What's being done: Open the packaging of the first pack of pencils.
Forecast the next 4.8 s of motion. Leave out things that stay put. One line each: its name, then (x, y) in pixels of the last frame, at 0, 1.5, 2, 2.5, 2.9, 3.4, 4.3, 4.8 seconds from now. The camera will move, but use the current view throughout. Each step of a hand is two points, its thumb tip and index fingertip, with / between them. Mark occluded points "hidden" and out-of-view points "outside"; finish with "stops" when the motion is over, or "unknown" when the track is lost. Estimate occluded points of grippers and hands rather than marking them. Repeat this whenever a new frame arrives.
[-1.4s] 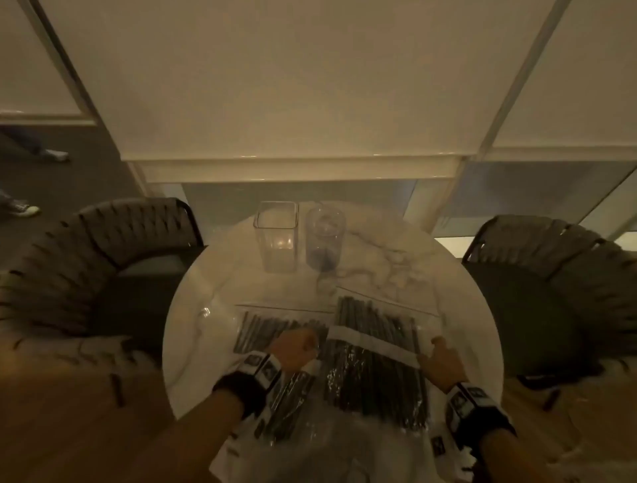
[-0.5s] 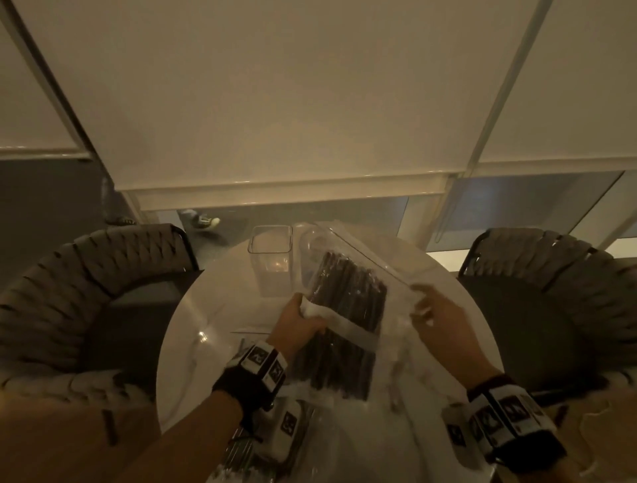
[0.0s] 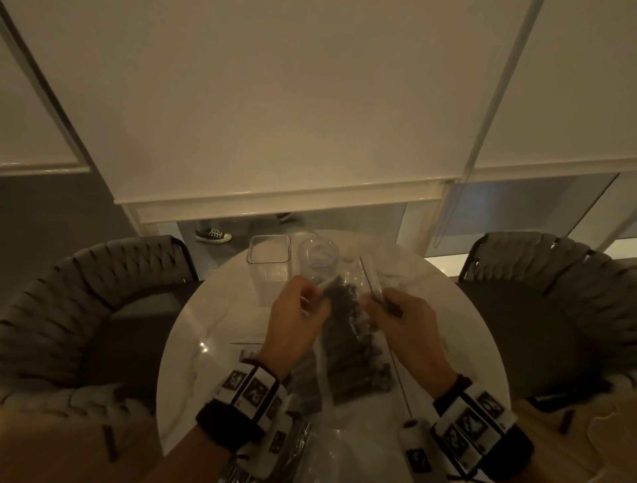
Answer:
bundle of dark pencils: (343, 349) (327, 350) (319, 334) (308, 350) (318, 358) (323, 359) (332, 342) (318, 272)
clear plastic zip bag: (346, 339) (329, 340) (327, 324) (320, 342) (328, 357) (325, 373) (333, 373) (323, 308)
left hand: (333, 295)/(324, 290) (327, 281)/(317, 283) (305, 304)/(315, 279) (277, 333)/(293, 299) (299, 352)/(304, 301) (288, 385)/(299, 328) (333, 367)/(310, 325) (290, 255)/(272, 245)
right hand: (364, 297)/(362, 306) (341, 273)/(342, 280) (367, 289)/(367, 270) (401, 302)/(388, 292) (406, 322)/(384, 315) (390, 344)/(373, 339) (369, 351)/(356, 353) (317, 283)/(338, 249)

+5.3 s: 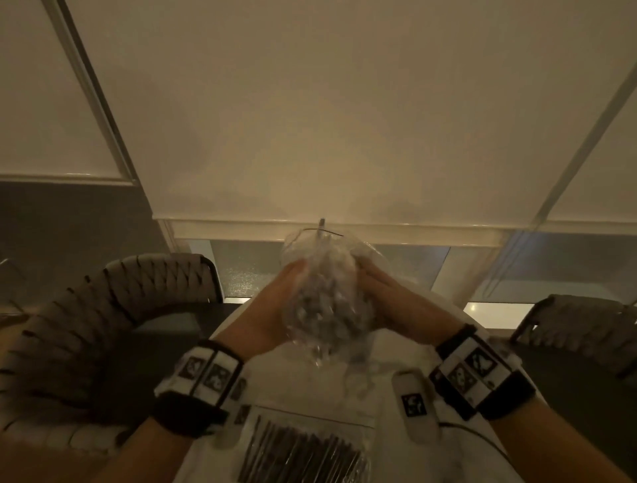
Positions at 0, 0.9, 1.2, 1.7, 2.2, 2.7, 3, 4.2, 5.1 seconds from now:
bundle of dark pencils: (326, 304) (294, 254) (287, 247) (296, 248) (287, 251) (299, 254) (304, 261) (306, 275) (305, 308)
clear plastic zip bag: (326, 297) (286, 238) (281, 234) (290, 234) (283, 240) (296, 238) (300, 247) (305, 245) (324, 243)
left hand: (317, 317)/(324, 264) (303, 249)/(298, 244) (294, 240)/(290, 238) (303, 257)/(296, 248) (296, 268)/(294, 253) (295, 247)/(288, 231) (302, 247)/(296, 244) (294, 229)/(293, 226) (309, 236)/(306, 224)
right hand: (344, 265)/(332, 252) (297, 245)/(298, 234) (284, 258)/(295, 232) (293, 258)/(309, 237) (290, 250)/(301, 236) (307, 247)/(313, 237) (308, 247)/(315, 236) (325, 238)/(328, 232) (360, 226)/(362, 234)

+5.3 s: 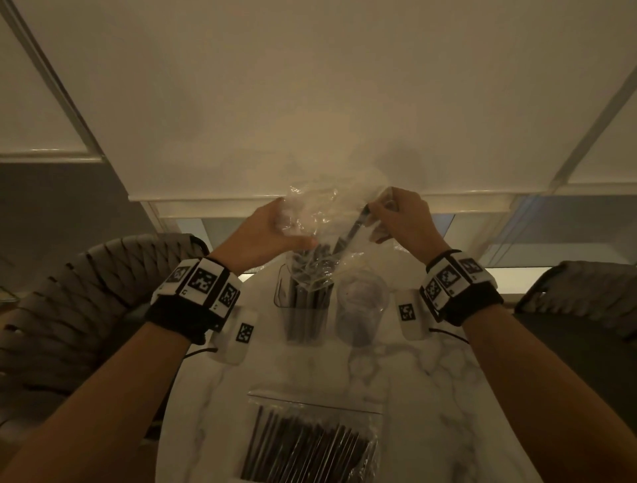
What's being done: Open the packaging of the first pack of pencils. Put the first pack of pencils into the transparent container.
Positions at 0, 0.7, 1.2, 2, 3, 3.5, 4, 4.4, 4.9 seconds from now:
clear plastic zip bag: (326, 227) (307, 227) (305, 229) (295, 191) (417, 404) outside outside stops
left hand: (319, 241)/(311, 208) (304, 249)/(284, 240) (266, 239)/(268, 232) (245, 197)/(240, 202) (367, 412)/(362, 392) outside/(353, 459) unknown
right hand: (370, 204)/(374, 211) (327, 224)/(334, 226) (342, 231)/(340, 214) (350, 183)/(349, 188) (502, 435)/(487, 449) outside unknown

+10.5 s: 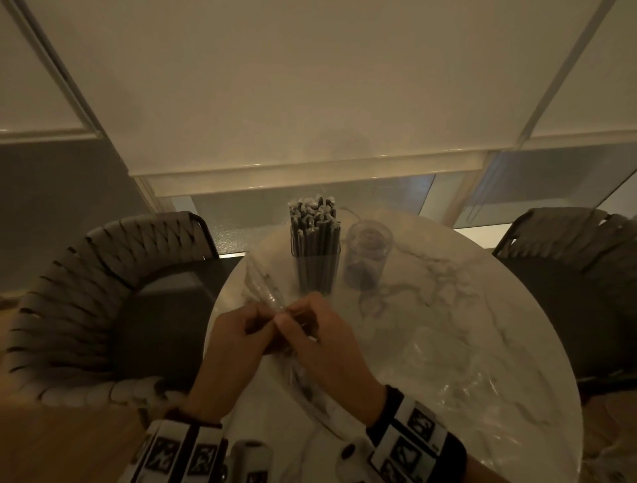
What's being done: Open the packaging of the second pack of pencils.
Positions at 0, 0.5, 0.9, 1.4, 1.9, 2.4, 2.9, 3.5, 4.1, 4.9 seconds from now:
bundle of dark pencils: (304, 383) (311, 377) (293, 380) (284, 330) (312, 328) (331, 315) (330, 341) (302, 335) (326, 330) (322, 326)
clear plastic zip bag: (291, 349) (304, 346) (294, 349) (302, 326) (312, 317) (314, 304) (318, 336) (310, 345) (326, 340) (333, 349)
left hand: (284, 316)/(292, 318) (296, 299)/(292, 310) (282, 298)/(294, 295) (237, 327)/(251, 306) (236, 310)/(248, 302) (247, 315)/(252, 282) (267, 380)/(267, 307) (299, 365)/(263, 280) (295, 357)/(286, 289) (331, 366)/(285, 308)
right hand: (279, 315)/(286, 317) (297, 294)/(302, 304) (300, 294)/(310, 294) (374, 297)/(374, 284) (377, 284)/(366, 271) (368, 259)/(365, 266) (353, 273)/(351, 275) (306, 305)/(324, 265) (360, 291)/(348, 275) (361, 331)/(355, 312)

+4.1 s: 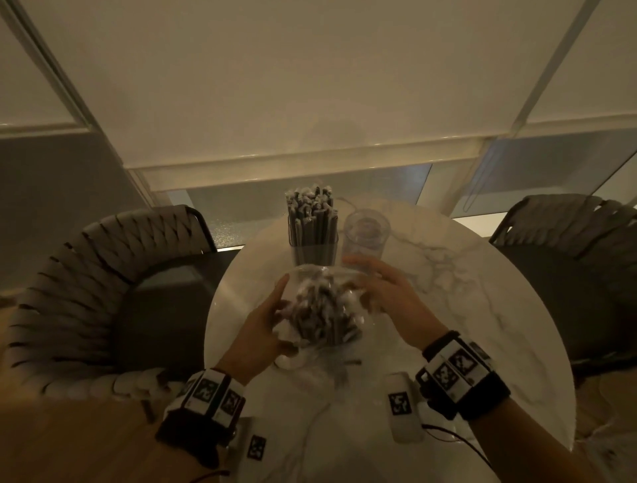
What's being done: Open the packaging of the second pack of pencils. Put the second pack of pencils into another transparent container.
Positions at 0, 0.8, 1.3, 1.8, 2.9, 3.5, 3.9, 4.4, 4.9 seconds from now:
bundle of dark pencils: (324, 317) (323, 312) (312, 310) (323, 292) (379, 131) (376, 154) (371, 157) (385, 167) (376, 193)
clear plastic zip bag: (324, 327) (335, 334) (336, 351) (351, 340) (388, 136) (382, 136) (378, 140) (391, 145) (391, 142)
left hand: (295, 343)/(284, 277) (330, 351)/(284, 297) (326, 338)/(316, 327) (329, 324)/(329, 312) (371, 166)/(373, 163) (389, 167)/(380, 167) (387, 171)/(373, 158) (370, 194)/(369, 154) (390, 174)/(378, 153)
right hand: (357, 276)/(345, 261) (359, 316)/(352, 298) (365, 317)/(355, 302) (390, 287)/(383, 279) (446, 142)/(423, 147) (380, 184)/(381, 177) (372, 175)/(375, 173) (376, 174)/(376, 175) (379, 184)/(379, 173)

